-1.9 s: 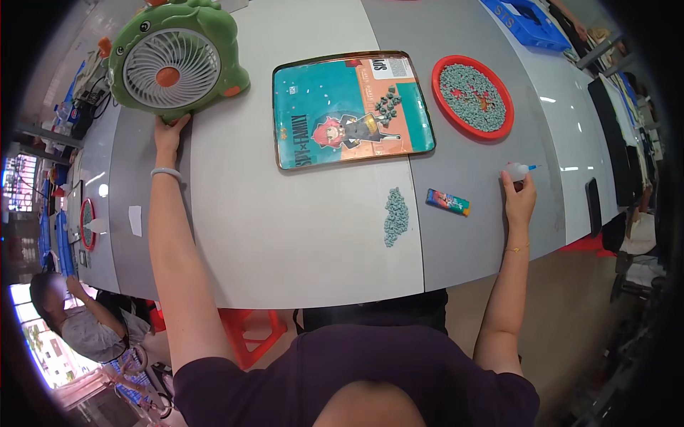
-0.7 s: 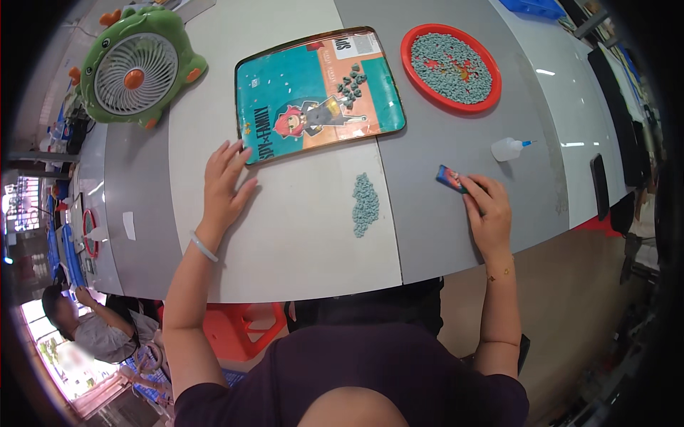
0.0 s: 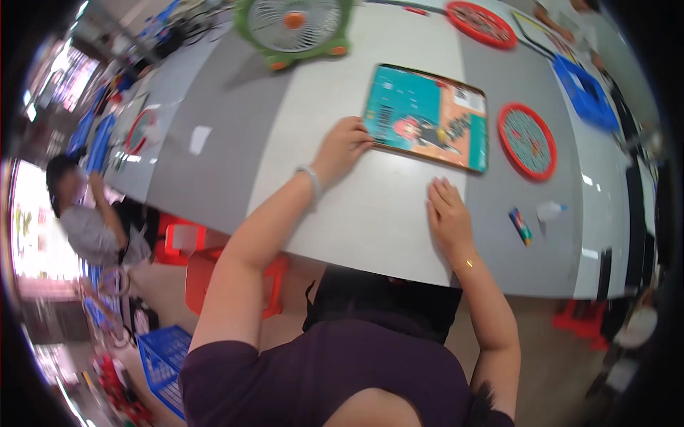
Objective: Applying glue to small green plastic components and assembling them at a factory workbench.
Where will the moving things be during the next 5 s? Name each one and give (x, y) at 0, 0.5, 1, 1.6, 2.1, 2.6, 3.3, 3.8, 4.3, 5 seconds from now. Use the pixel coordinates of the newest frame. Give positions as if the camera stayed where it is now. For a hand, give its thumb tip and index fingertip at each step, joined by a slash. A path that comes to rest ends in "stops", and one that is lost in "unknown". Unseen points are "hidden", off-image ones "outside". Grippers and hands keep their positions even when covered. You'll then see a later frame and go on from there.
left hand: (370, 146)/(368, 141) (331, 186)/(322, 155) (299, 217)/(291, 193) (138, 148)/(138, 147) (136, 123)/(132, 121) (138, 129)/(133, 130) stops
right hand: (432, 202)/(431, 186) (454, 190)/(451, 182) (440, 190)/(438, 183) (238, 126)/(244, 123) (244, 129)/(246, 126) (249, 133)/(250, 128) stops

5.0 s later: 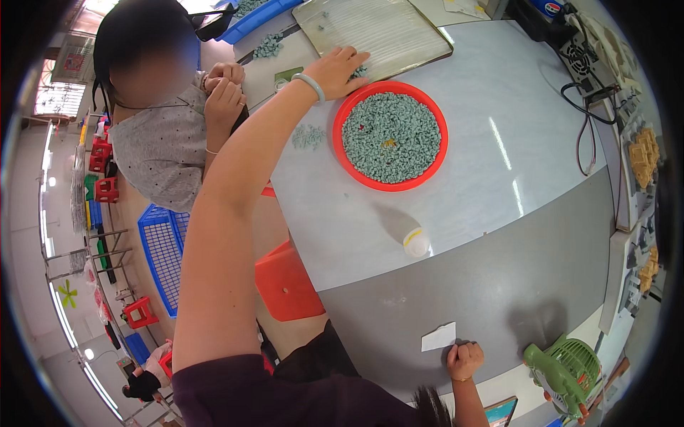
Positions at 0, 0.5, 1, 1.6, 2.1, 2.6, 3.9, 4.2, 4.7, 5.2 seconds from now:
handful of green plastic components: (358, 73) hidden hidden hidden (335, 48) (342, 143) outside stops
left hand: (363, 75)/(367, 54) (367, 77)/(369, 67) (366, 69)/(359, 66) (369, 69)/(360, 67) (353, 42)/(342, 48) (369, 107)/(364, 137) (426, 425)/outside (379, 410)/(385, 412) (397, 389)/(401, 382) (398, 392)/(404, 384)
right hand: (457, 346)/(461, 354) (457, 345)/(461, 354) (458, 345)/(461, 353) (457, 344)/(461, 353) (453, 345)/(457, 353) (448, 331)/(451, 337) outside outside outside outside

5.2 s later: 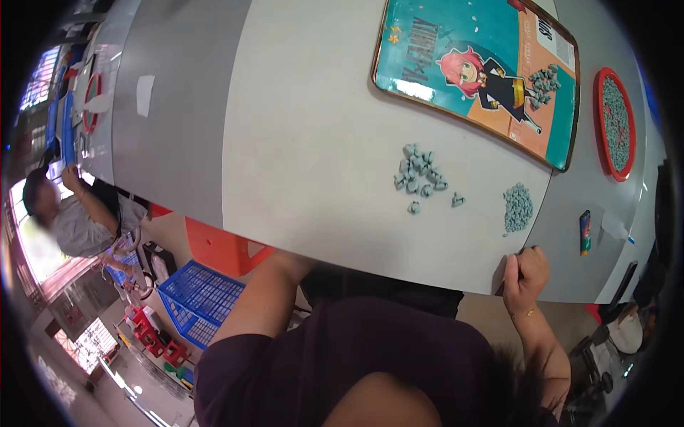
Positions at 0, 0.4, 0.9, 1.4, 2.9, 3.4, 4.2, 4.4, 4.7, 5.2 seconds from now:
small green plastic component: hidden hidden hidden (392, 184) (426, 254) (396, 210) (395, 157) (395, 144) hidden hidden
small green plastic component: (457, 200) (457, 200) (457, 200) (457, 200) (470, 272) (443, 218) hidden hidden hidden hidden
left hand: (367, 219)/(371, 201) (303, 388)/(306, 379) (375, 217)/(374, 208) (389, 193)/(385, 177) (427, 269)/(433, 247) (399, 218)/(400, 203) (393, 153)/(399, 145) (385, 155)/(389, 143) (387, 156)/(394, 140) (393, 175)/(398, 143)
right hand: (513, 256)/(520, 272) (580, 284)/(564, 298) (517, 277)/(515, 276) (456, 230)/(467, 217) (486, 284)/(460, 246) (435, 223)/(444, 209) (436, 208)/(433, 194) (413, 218)/(405, 202) (428, 225)/(431, 197) (483, 209)/(506, 174)

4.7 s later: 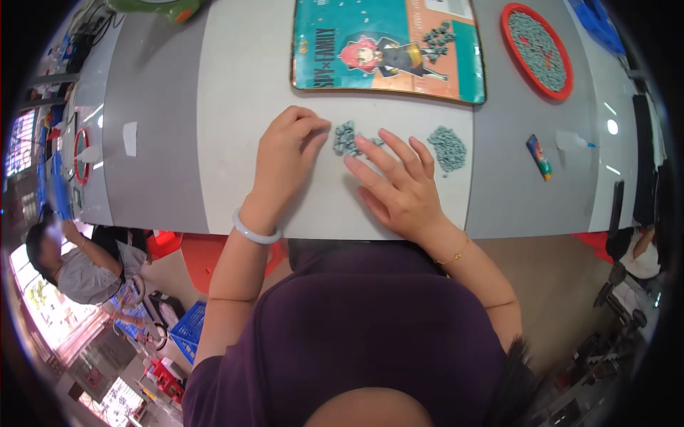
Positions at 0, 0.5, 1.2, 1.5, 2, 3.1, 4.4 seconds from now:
white glue bottle with blue nozzle: (571, 141) (571, 141) (571, 141) (569, 142) (542, 126) stops
colorful lighter: (539, 157) (539, 157) (539, 157) (539, 157) (539, 157) (587, 162) (564, 158)
small green plastic component: hidden hidden hidden (335, 155) (362, 179) hidden hidden
left hand: (323, 138)/(324, 124) (332, 153)/(329, 126) (331, 146)/(329, 138) (339, 158)/(336, 144) (365, 189)/(362, 169) (346, 189)/(351, 180) (350, 187)/(357, 182)
right hand: (372, 185)/(360, 157) (421, 162)/(429, 125) (474, 118)/(475, 105) (570, 143)/(589, 148) (538, 131)/(544, 123) (585, 159)/(575, 159) (559, 153)/(563, 155)

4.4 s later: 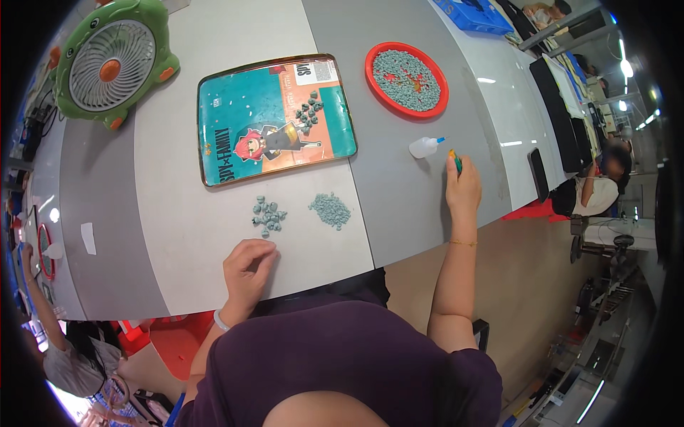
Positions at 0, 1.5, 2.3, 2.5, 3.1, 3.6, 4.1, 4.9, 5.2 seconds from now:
white glue bottle with blue nozzle: (424, 147) (317, 178) (301, 199) (296, 198) (327, 179) (323, 190) (325, 191) (331, 180) (351, 139)
small green plastic component: hidden (255, 201) (273, 218) (278, 222) (261, 207) (266, 211) (265, 210) (264, 209) (257, 213)
left hand: (269, 254)/(272, 249) (262, 206)/(253, 194) (279, 231)/(274, 215) (276, 230)/(276, 211) (265, 217)/(258, 201) (270, 221)/(263, 206) unknown
right hand: (450, 160)/(457, 159) (305, 198)/(300, 173) (275, 227)/(283, 204) (279, 224)/(283, 202) (326, 182)/(310, 165) (328, 184)/(305, 178) (328, 184)/(308, 179) (327, 182)/(313, 167) (342, 154)/(343, 133)

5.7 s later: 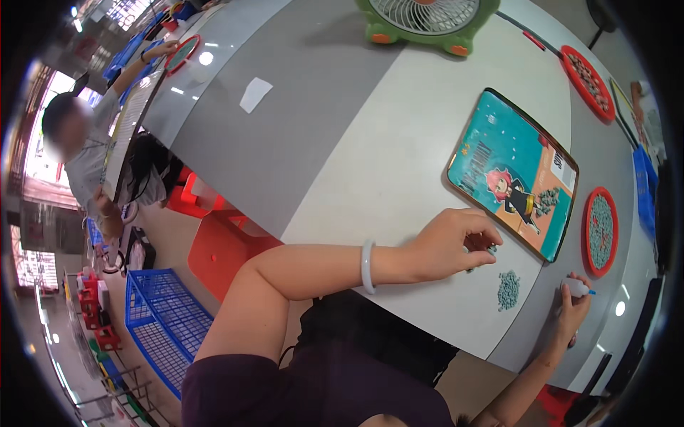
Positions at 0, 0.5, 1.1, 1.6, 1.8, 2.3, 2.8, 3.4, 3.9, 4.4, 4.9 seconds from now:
white tissue: (254, 95) (254, 95) (291, 151) (488, 282) (528, 278) (521, 278) (511, 274) (508, 274) (513, 276) stops
small green plastic component: (492, 249) (385, 232) (303, 200) (485, 243) (503, 253) (493, 264) (490, 273) stops
left hand: (490, 260)/(495, 245) (387, 252)/(391, 228) (314, 212)/(304, 183) (476, 257)/(491, 232) (495, 269)/(509, 244) (486, 278)/(497, 256) (478, 277)/(498, 263) unknown
right hand: (570, 288)/(581, 281) (384, 144)/(379, 119) (309, 179)/(310, 177) (501, 280)/(499, 274) (541, 265)/(538, 261) (527, 278)/(528, 268) (498, 283)/(508, 276) (494, 285)/(503, 279) (501, 288)/(505, 273) stops

